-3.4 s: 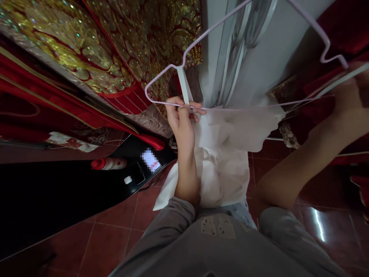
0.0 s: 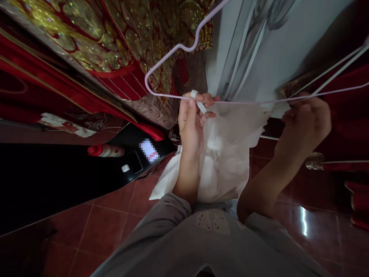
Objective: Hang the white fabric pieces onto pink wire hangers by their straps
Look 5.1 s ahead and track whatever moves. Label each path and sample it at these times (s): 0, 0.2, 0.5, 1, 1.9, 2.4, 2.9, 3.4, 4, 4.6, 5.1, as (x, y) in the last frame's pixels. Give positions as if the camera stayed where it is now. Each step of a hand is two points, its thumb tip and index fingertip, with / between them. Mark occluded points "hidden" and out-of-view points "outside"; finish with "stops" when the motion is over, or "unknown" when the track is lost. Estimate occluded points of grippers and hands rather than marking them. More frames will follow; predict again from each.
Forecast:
pink wire hanger: (245, 102) (246, 105) (250, 105) (253, 103) (258, 106) (258, 107) (258, 104) (257, 99) (254, 99) stops
left hand: (190, 90)/(199, 99) (188, 90)/(197, 99) (186, 85)/(195, 98) (193, 92)/(198, 100) (157, 102)/(153, 94) (204, 63)/(191, 63) (182, 73)/(179, 80) (195, 82)/(194, 90) (187, 78)/(188, 90) (185, 80)/(187, 89) (190, 80)/(189, 92)
right hand: (305, 109)/(302, 103) (296, 107)/(292, 112) (325, 100)/(331, 96) outside (300, 96)/(279, 101) (295, 97)/(276, 102) (291, 96)/(273, 102) (325, 107)/(342, 89) (361, 84)/outside (317, 86)/outside (285, 117)/(294, 116)

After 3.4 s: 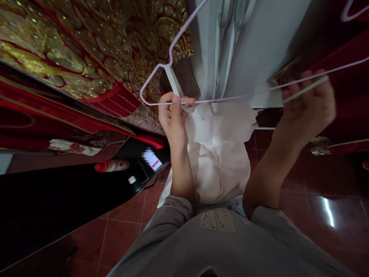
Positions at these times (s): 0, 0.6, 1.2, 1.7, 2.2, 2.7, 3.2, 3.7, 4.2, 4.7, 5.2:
left hand: (175, 92)/(177, 99) (167, 90)/(171, 100) (166, 91)/(170, 99) (171, 90)/(173, 101) (180, 107)/(171, 105) (165, 113)/(152, 105) (113, 109)/(105, 95) (169, 101)/(171, 98) (167, 101)/(175, 106) (164, 101)/(174, 107) (165, 105)/(175, 111)
right hand: (309, 93)/(319, 74) (340, 64)/(352, 42) (295, 75)/(357, 28) (271, 109)/(279, 107) (254, 98)/(251, 101) (251, 97)/(251, 98) (250, 98)/(252, 97) (245, 99)/(248, 98) (297, 95)/(301, 92) (267, 99)/(269, 106) outside

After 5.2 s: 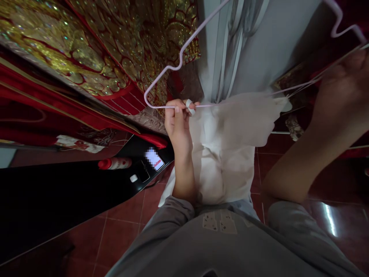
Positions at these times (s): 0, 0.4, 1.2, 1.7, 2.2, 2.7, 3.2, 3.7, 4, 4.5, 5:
white fabric garment with straps: (222, 148) (222, 151) (220, 150) (219, 151) (219, 152) (222, 151) (220, 151) (218, 151) (220, 153) (218, 153) (213, 149)
left hand: (176, 104)/(183, 111) (181, 105)/(186, 109) (159, 107)/(143, 100) (200, 80)/(180, 66) (182, 101)/(189, 105) (179, 95)/(182, 103) (177, 91)/(175, 99) (182, 96)/(178, 102) (185, 99)/(180, 104) (195, 122)/(195, 115) (114, 102)/(124, 87)
right hand: outside (281, 97)/(276, 91) (272, 87)/(263, 100) (270, 88)/(261, 103) (264, 91)/(254, 103) (344, 99)/(358, 81) unknown

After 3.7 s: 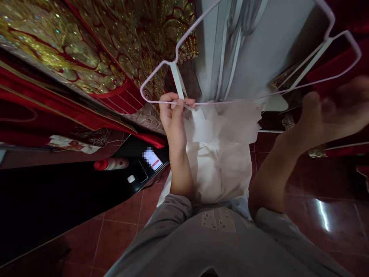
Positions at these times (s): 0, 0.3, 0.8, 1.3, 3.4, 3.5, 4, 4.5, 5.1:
pink wire hanger: (238, 100) (239, 102) (241, 105) (241, 102) (240, 103) (243, 101) (245, 103) stops
left hand: (181, 94)/(177, 100) (185, 97)/(179, 102) (194, 120)/(194, 114) (110, 100)/(121, 84) (187, 100)/(191, 109) (189, 100)/(193, 108) (184, 106)/(178, 100) (182, 103)/(165, 84) (180, 112)/(160, 90)
right hand: (309, 101)/(335, 92) (248, 110)/(251, 96) (249, 105)/(254, 107) (245, 104)/(251, 104) unknown

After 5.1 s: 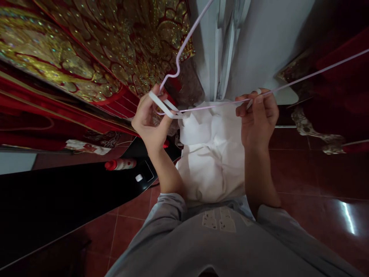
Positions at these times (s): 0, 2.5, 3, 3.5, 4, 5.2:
pink wire hanger: (238, 102) (227, 99) (229, 97) (233, 97) (237, 97) (228, 99)
left hand: (174, 114)/(153, 94) (151, 95)/(159, 101) (154, 94)/(162, 101) (162, 100)/(169, 103) (175, 116)/(178, 117) (168, 97)/(177, 107)

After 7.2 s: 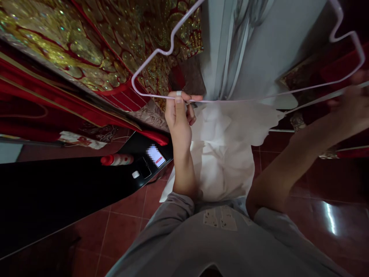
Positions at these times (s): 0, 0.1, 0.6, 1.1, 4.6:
left hand: (176, 91)/(187, 102) (180, 91)/(190, 103) (190, 98)/(197, 98) (166, 104)/(150, 88) (178, 93)/(176, 98)
right hand: (323, 99)/(341, 79) (308, 101)/(326, 84) (276, 91)/(264, 101) (275, 90)/(266, 100) (316, 74)/(327, 69)

